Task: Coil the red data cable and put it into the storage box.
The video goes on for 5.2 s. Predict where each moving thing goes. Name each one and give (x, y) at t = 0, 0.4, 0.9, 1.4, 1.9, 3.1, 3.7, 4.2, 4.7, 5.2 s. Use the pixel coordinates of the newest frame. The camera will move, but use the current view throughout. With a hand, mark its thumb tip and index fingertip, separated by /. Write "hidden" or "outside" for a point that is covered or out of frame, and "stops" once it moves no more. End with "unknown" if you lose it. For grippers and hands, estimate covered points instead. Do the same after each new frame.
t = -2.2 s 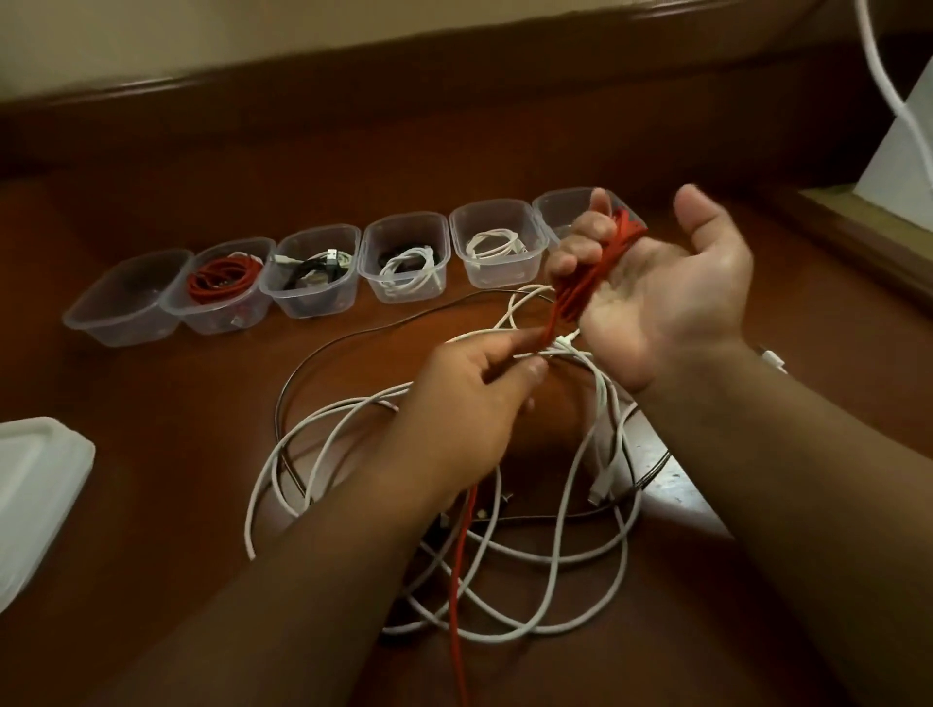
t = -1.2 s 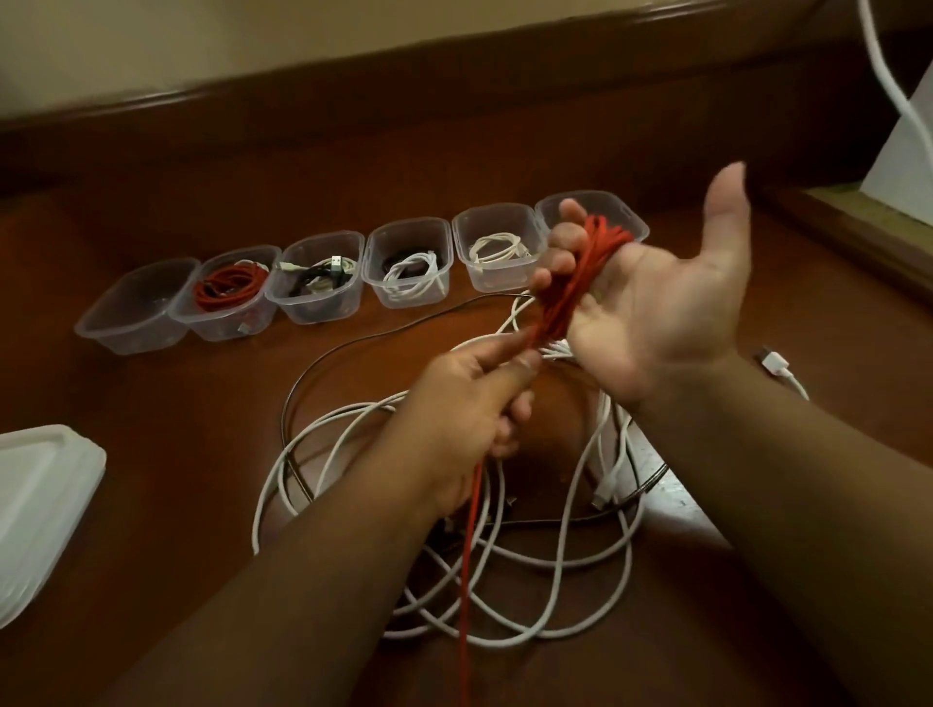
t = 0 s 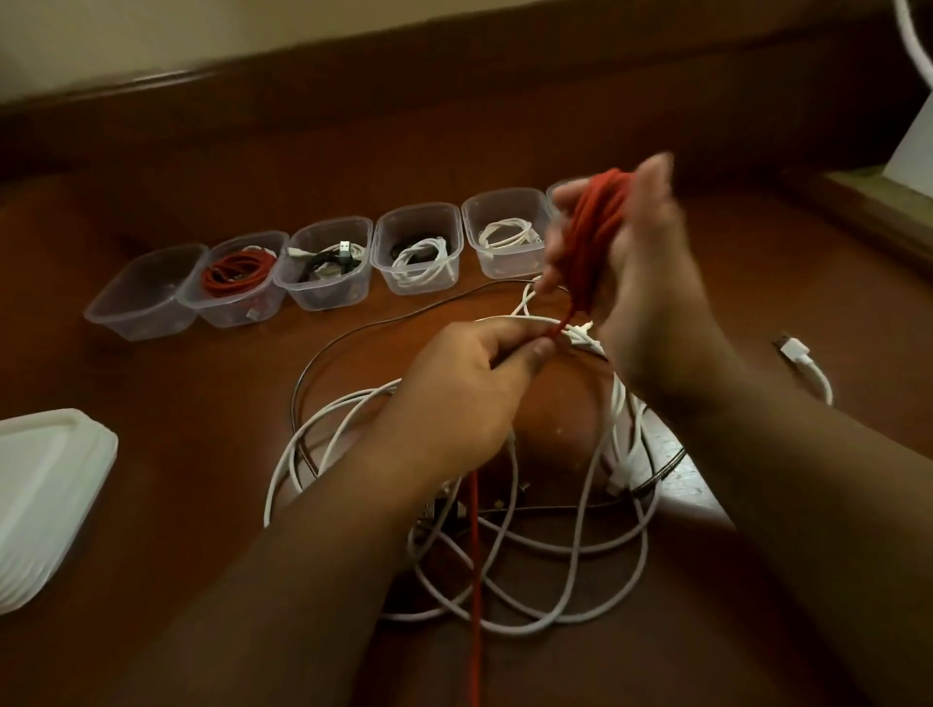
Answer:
red data cable: (590, 248) (530, 328) (550, 308) (513, 348) (567, 274) (542, 280) (526, 335) (546, 311) (524, 314) (512, 315)
left hand: (547, 340)/(575, 331) (555, 351)/(507, 347) (513, 295)/(547, 292) (524, 263)/(543, 314) (522, 320)/(547, 341) (493, 285)/(523, 301) (524, 348)/(524, 350) (498, 276)/(539, 275) (556, 294)/(532, 327) (549, 297)/(510, 323)
right hand: (669, 130)/(543, 220) (516, 240)/(537, 369) (534, 215)/(541, 327) (519, 215)/(575, 332) (718, 165)/(535, 212) (614, 165)/(567, 319) (501, 251)/(518, 371) (531, 211)/(560, 355) (508, 231)/(555, 381) (518, 222)/(526, 372)

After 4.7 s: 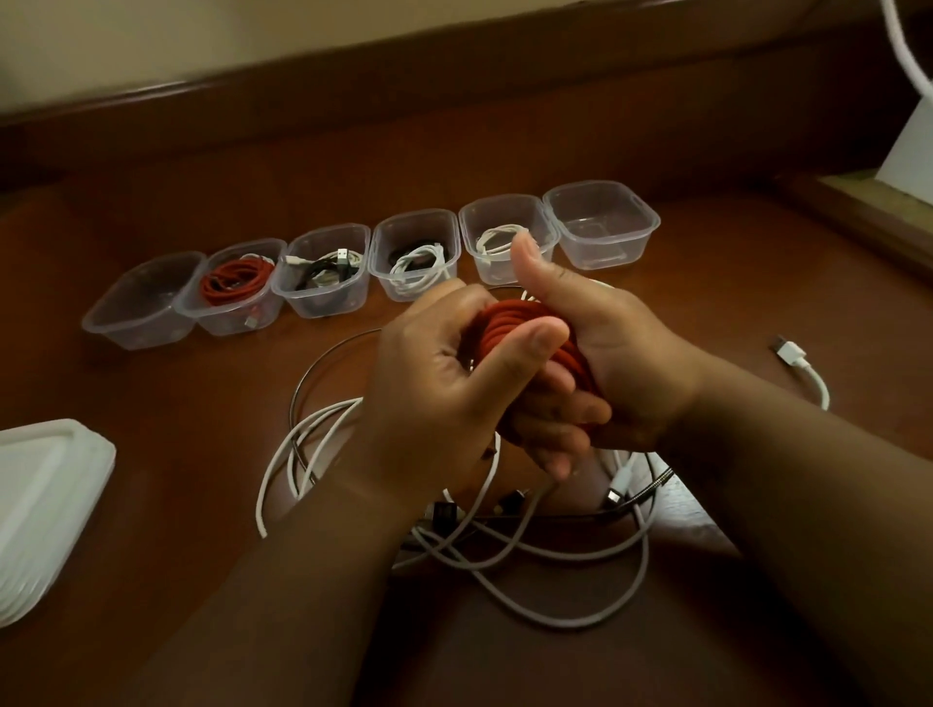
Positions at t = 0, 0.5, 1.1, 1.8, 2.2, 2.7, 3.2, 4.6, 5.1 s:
red data cable: (522, 324) (509, 325) (472, 303) (539, 324) (519, 311) (547, 323) (552, 277) hidden (632, 188)
left hand: (554, 305)/(529, 336) (546, 306)/(508, 331) (377, 242)/(445, 305) (553, 315)/(536, 253) (479, 279)/(482, 253) (511, 287)/(517, 260) (489, 297)/(531, 260) unknown
right hand: (505, 241)/(553, 390) (515, 231)/(524, 381) (503, 266)/(444, 290) (527, 239)/(529, 294) (510, 238)/(492, 282) (529, 234)/(552, 272) (585, 174)/(614, 252) unknown

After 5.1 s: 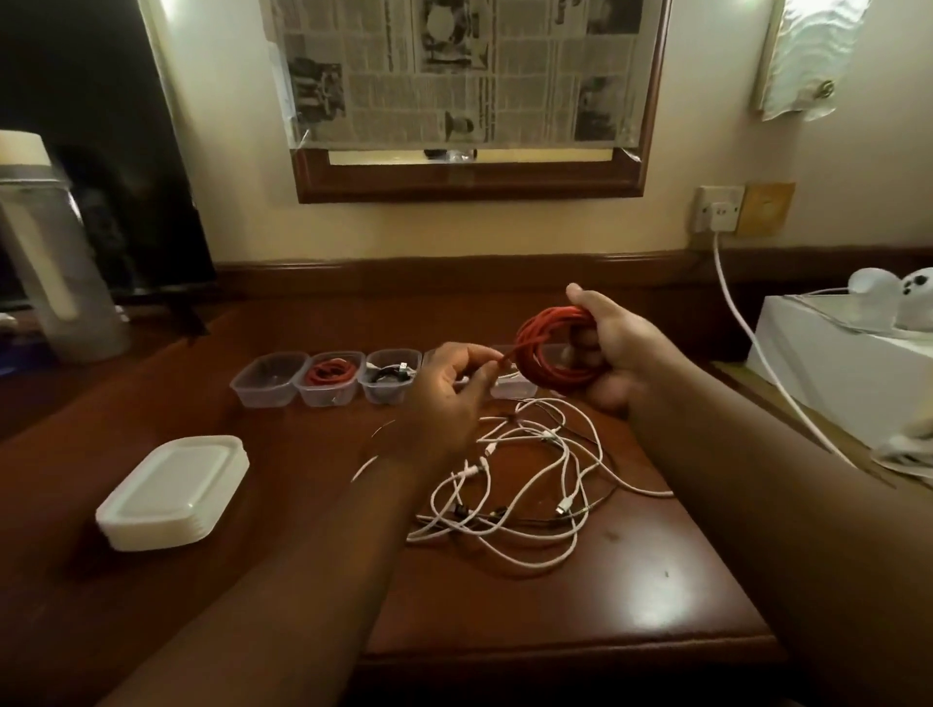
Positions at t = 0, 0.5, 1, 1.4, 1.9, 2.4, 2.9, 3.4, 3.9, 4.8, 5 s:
red data cable: (551, 347) (516, 348) (489, 372) (486, 387) (493, 388) (497, 388) (498, 390) (501, 388) (496, 379) (496, 418) (497, 416)
left hand: (494, 359)/(507, 360) (498, 349)/(513, 355) (471, 371)/(488, 367) (492, 387)/(492, 378) (491, 403)/(490, 389) (494, 404)/(478, 389) (483, 408)/(482, 389) (480, 394)/(485, 375) (495, 376)/(477, 367) (512, 438)/(495, 441) (503, 441)/(499, 441)
right hand: (567, 293)/(565, 324) (538, 309)/(526, 335) (492, 356)/(500, 362) (482, 376)/(492, 384) (487, 381)/(503, 379) (492, 381)/(509, 373) (496, 375)/(507, 378) (497, 372)/(505, 378) (504, 372)/(476, 383) (505, 438)/(494, 430) (490, 430)/(494, 431)

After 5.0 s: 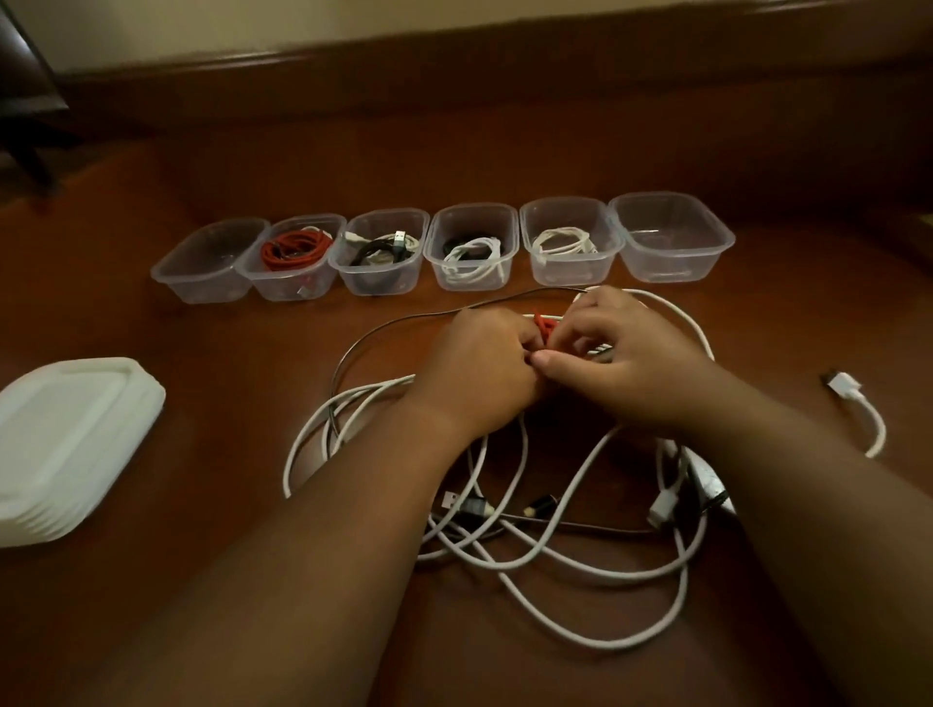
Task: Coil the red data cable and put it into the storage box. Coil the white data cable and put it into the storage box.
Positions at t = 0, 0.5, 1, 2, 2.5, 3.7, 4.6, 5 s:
red data cable: (544, 329) (542, 366) (534, 365) (541, 371) (554, 364) (654, 248) (567, 225) (572, 234)
left hand: (552, 369)/(545, 368) (545, 359)/(540, 362) (541, 348)/(533, 357) (545, 362)/(553, 338) (563, 397)/(558, 349) (621, 221)/(632, 215) (570, 247)/(545, 213) (576, 247)/(571, 201)
right hand: (529, 359)/(538, 360) (550, 323)/(549, 343) (533, 352)/(551, 362) (547, 361)/(553, 353) (570, 353)/(559, 333) (693, 237)/(651, 248) (570, 243)/(567, 257) (594, 223)/(578, 213)

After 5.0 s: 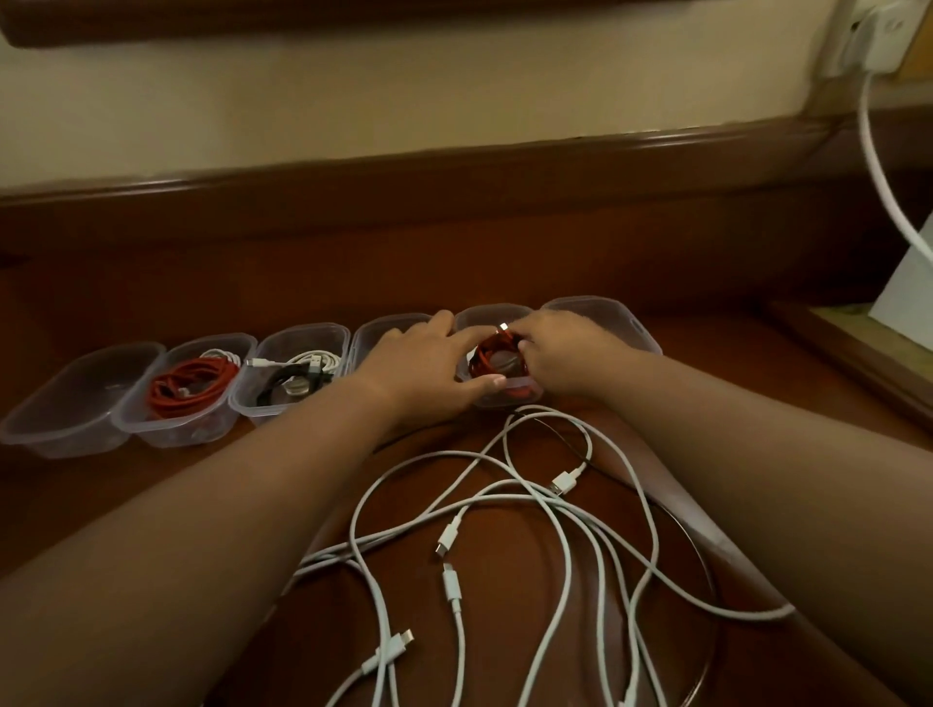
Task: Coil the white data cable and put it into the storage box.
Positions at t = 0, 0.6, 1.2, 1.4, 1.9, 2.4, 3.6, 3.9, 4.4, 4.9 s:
red data cable: (499, 357) (497, 359) (498, 381) stops
white data cable: (551, 518) (551, 518) (551, 518) (516, 581) (494, 446) (481, 344) (472, 375) (425, 446) (545, 330) (819, 281)
left hand: (504, 373)/(495, 319) (514, 378)/(499, 336) (493, 500)/(478, 495) outside (454, 662)/(471, 634) (430, 523)/(437, 540) (396, 579)/(310, 581) (309, 523)/(338, 497) unknown
right hand: (520, 341)/(505, 326) (512, 360)/(511, 345) (534, 494)/(504, 492) (553, 683)/(526, 669) (501, 680)/(512, 532) (563, 487)/(518, 548) (488, 541)/(506, 566) outside unknown

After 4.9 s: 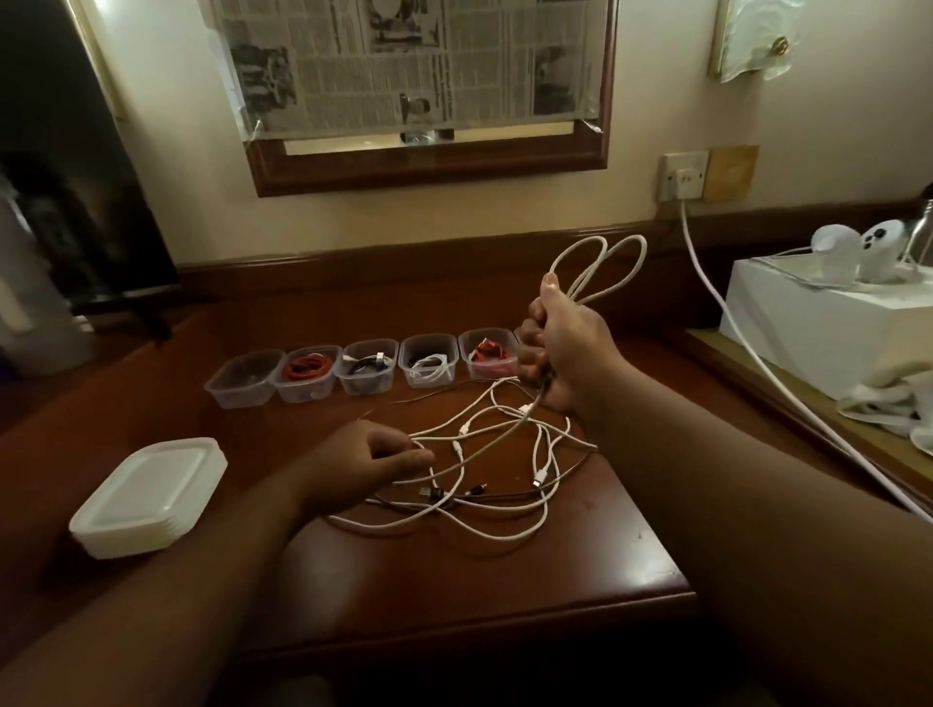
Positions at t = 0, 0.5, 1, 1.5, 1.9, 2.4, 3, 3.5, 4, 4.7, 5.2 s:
white data cable: (586, 284) (475, 343) (533, 265) (564, 235) (490, 300) (538, 279) (547, 340) outside (443, 492) (458, 506) (470, 447)
left hand: (442, 453)/(409, 486) (467, 301)/(472, 320) (454, 310)/(477, 313) (472, 352)/(455, 359) (462, 292)/(466, 259) (462, 297)/(460, 288) (464, 446)/(441, 466) (421, 435)/(390, 477) (387, 369)/(399, 389) (454, 399)/(468, 410) (478, 430)/(483, 436)
right hand: (548, 277)/(531, 312) (435, 404)/(441, 371) (491, 281)/(494, 314) (522, 259)/(528, 299) (439, 390)/(454, 337) (482, 306)/(469, 332) (478, 388)/(494, 411) (512, 599)/(556, 562) (412, 402)/(441, 422) (465, 348)/(466, 359) (484, 306)/(465, 332)

